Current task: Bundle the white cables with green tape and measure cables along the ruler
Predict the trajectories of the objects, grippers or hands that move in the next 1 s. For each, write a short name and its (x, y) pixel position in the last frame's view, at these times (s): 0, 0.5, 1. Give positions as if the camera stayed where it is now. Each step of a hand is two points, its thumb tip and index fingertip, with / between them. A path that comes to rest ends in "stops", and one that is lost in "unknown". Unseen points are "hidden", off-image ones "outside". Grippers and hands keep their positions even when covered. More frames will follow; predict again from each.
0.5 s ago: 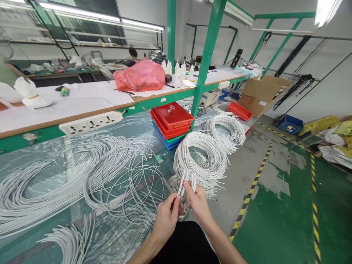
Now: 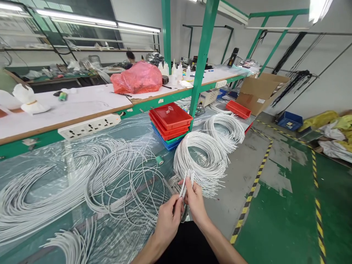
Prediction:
left hand: (181, 199)/(184, 205) (178, 201)/(183, 201) (188, 199)/(188, 216)
right hand: (188, 177)/(180, 186) (194, 174)/(188, 184) (195, 176)/(187, 185)

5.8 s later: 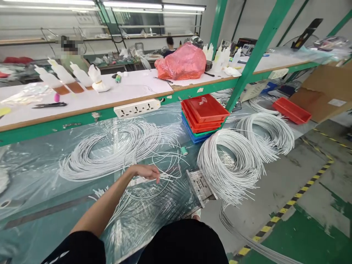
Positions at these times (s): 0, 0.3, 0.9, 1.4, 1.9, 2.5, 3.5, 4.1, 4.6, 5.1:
bundle of white cables: hidden (304, 252) (266, 191) (254, 185) (261, 187) (259, 187) (252, 189) (241, 189) (221, 186) (224, 189)
small bunch of white cables: (154, 177) (163, 181) (198, 195) (197, 195) (197, 197) (198, 197) (196, 197) (197, 196) hidden hidden
left hand: (158, 178)/(154, 179) (181, 180)/(176, 189) (233, 194)/(228, 207) (230, 188)/(225, 203) (228, 192)/(224, 206) (229, 193)/(224, 208) (228, 191)/(222, 203) (226, 180)/(217, 191) (219, 172)/(215, 183) (226, 186)/(233, 178)

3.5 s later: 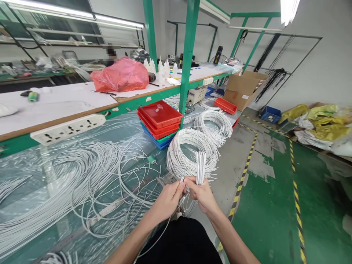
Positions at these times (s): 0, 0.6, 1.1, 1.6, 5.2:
bundle of white cables: (200, 173) (195, 177) (181, 181) (180, 183) (200, 186)
left hand: (184, 182)/(184, 195) (181, 174)/(177, 187) (176, 170)/(176, 181) (180, 179)/(187, 170) (154, 208)/(159, 203)
right hand: (185, 178)/(182, 182) (187, 176)/(182, 181) (168, 193)/(169, 191) unknown

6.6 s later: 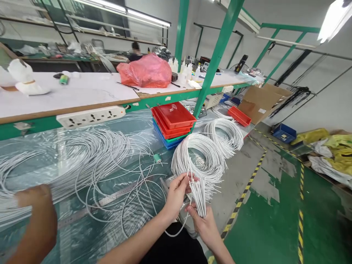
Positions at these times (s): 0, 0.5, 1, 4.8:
bundle of white cables: (200, 201) (197, 202) (216, 199) (257, 240)
left hand: (190, 175)/(193, 176) (190, 177)/(193, 175) (189, 181)/(194, 181) (163, 191)/(166, 186)
right hand: (188, 205)/(186, 213) (185, 209)/(186, 217) (207, 194)/(199, 195) (258, 204)/(250, 215)

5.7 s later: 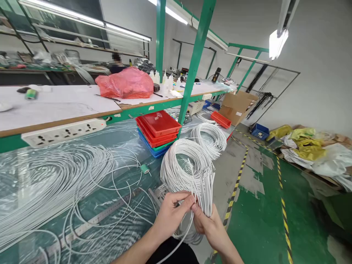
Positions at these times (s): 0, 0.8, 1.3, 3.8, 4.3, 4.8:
bundle of white cables: (205, 201) (198, 205) (205, 198) hidden hidden (230, 244)
pair of white cables: (184, 224) (184, 219) (189, 217) hidden hidden hidden
thin white cable: hidden hidden hidden (107, 219) (111, 217) (127, 216)
left hand: (195, 195)/(192, 215) (186, 180)/(189, 187) (187, 181)/(190, 189) unknown
right hand: (193, 204)/(197, 216) (188, 213)/(179, 224) (200, 196)/(190, 205) unknown

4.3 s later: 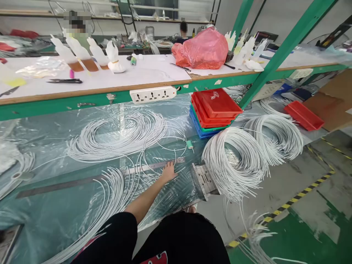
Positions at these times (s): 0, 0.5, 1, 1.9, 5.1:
bundle of white cables: hidden outside (269, 191) (249, 190) hidden
thin white cable: (162, 166) (173, 171) (197, 199) (205, 200) hidden
left hand: (179, 173)/(177, 165) (182, 169)/(183, 172) (220, 208)/(222, 215) (230, 186)/(231, 195) (159, 175)/(157, 173)

